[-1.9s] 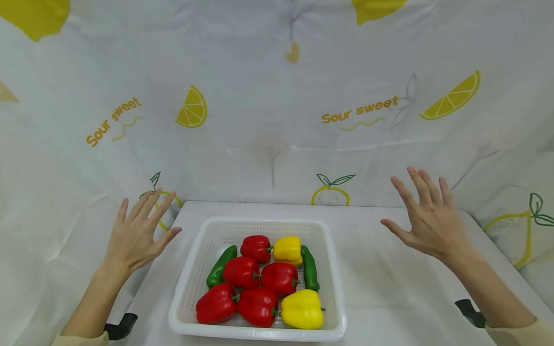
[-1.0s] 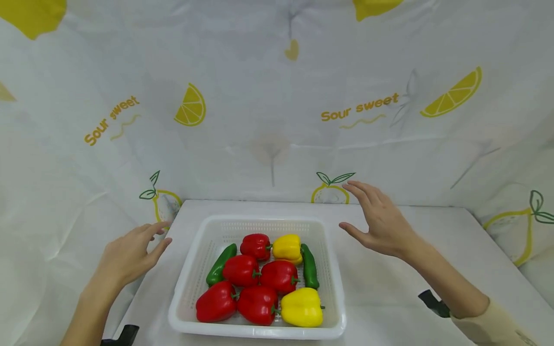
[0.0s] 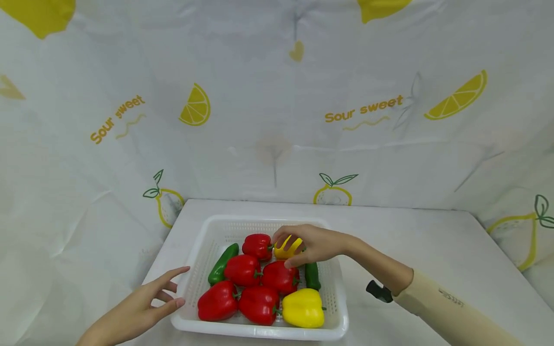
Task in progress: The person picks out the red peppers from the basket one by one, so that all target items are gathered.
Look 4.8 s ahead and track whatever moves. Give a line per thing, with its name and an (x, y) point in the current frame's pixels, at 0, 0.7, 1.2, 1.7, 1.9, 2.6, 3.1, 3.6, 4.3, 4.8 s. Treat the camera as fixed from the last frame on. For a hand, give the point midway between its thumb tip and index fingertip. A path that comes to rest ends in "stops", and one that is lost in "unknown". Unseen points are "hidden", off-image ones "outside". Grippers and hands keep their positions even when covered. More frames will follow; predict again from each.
red bell pepper: (280, 278) (280, 278) (278, 278) (279, 278) (279, 278) (280, 276) (283, 262) (299, 247) (333, 225) (354, 220)
right hand: (285, 257) (280, 272) (283, 279) (283, 275) (284, 275) (286, 274) (291, 261) (307, 245) (342, 221) (367, 214)

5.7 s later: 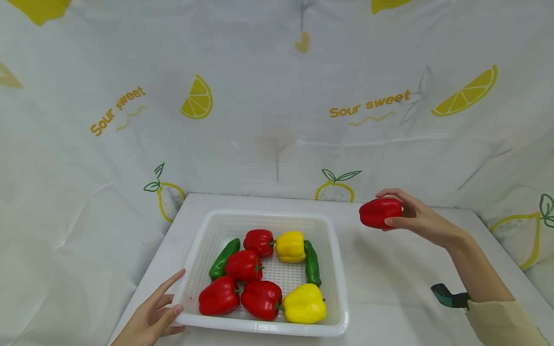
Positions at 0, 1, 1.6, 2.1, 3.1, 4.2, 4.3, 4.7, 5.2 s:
red bell pepper: (380, 213) (383, 212) (386, 216) (393, 216) (384, 227) stops
right hand: (389, 212) (396, 205) (393, 208) (395, 216) (386, 226) (396, 215) (397, 211) (384, 201) (350, 197)

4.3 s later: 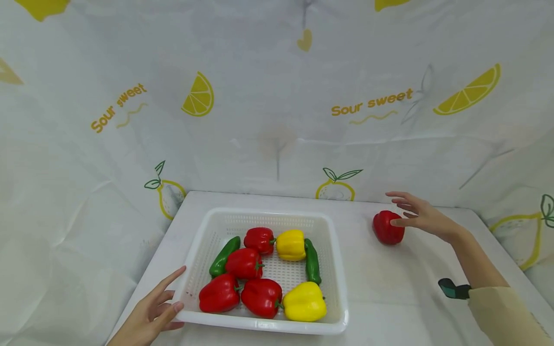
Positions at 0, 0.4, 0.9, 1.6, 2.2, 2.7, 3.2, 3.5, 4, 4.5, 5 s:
right hand: (398, 210) (385, 200) (351, 196) (292, 211) (266, 229) (262, 236) (262, 239) (261, 242) (262, 242) (265, 245) (267, 248)

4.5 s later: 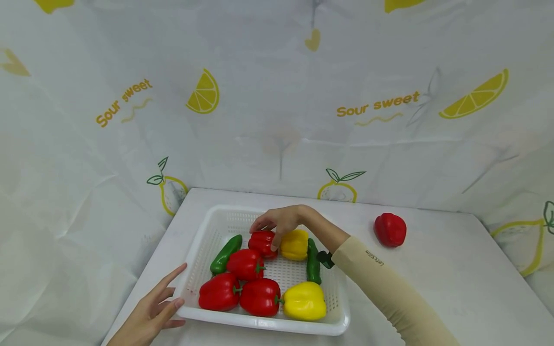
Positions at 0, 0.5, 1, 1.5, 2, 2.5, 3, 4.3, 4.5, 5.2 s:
red bell pepper: (263, 244) (264, 244) (264, 242) (262, 233) (267, 225) (288, 214) (309, 208) (357, 213) (366, 205) (379, 209)
right hand: (266, 244) (268, 247) (268, 245) (266, 234) (271, 224) (292, 213) (317, 206) (369, 212) (377, 202) (388, 201)

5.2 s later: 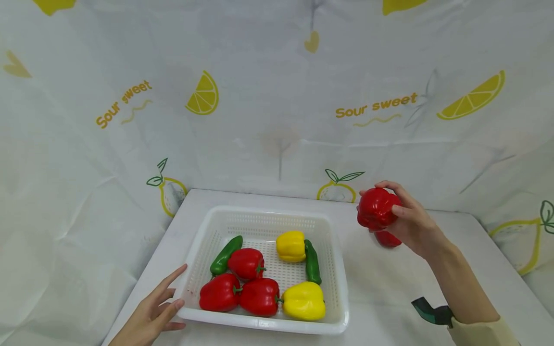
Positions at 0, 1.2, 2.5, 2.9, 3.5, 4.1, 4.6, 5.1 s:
red bell pepper: (378, 209) (419, 209) (423, 225) (419, 230) (420, 231) (417, 230) stops
right hand: (387, 201) (420, 209) (424, 224) (420, 228) (420, 227) (418, 225) (424, 211) (404, 204)

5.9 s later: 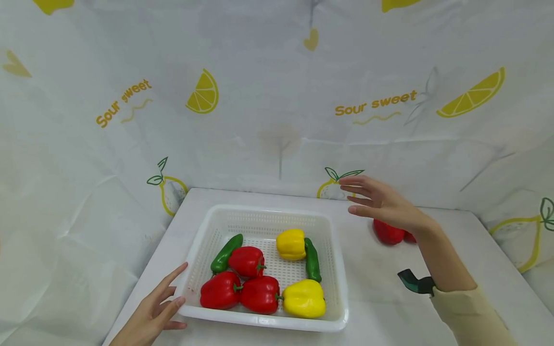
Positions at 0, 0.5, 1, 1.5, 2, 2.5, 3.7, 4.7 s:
red bell pepper: (247, 261) (247, 261) (247, 261) (247, 261) (247, 261) (246, 261) (249, 261) (256, 244)
right hand: (353, 198) (313, 202) (274, 217) (251, 229) (241, 244) (242, 254) (250, 269) (258, 246)

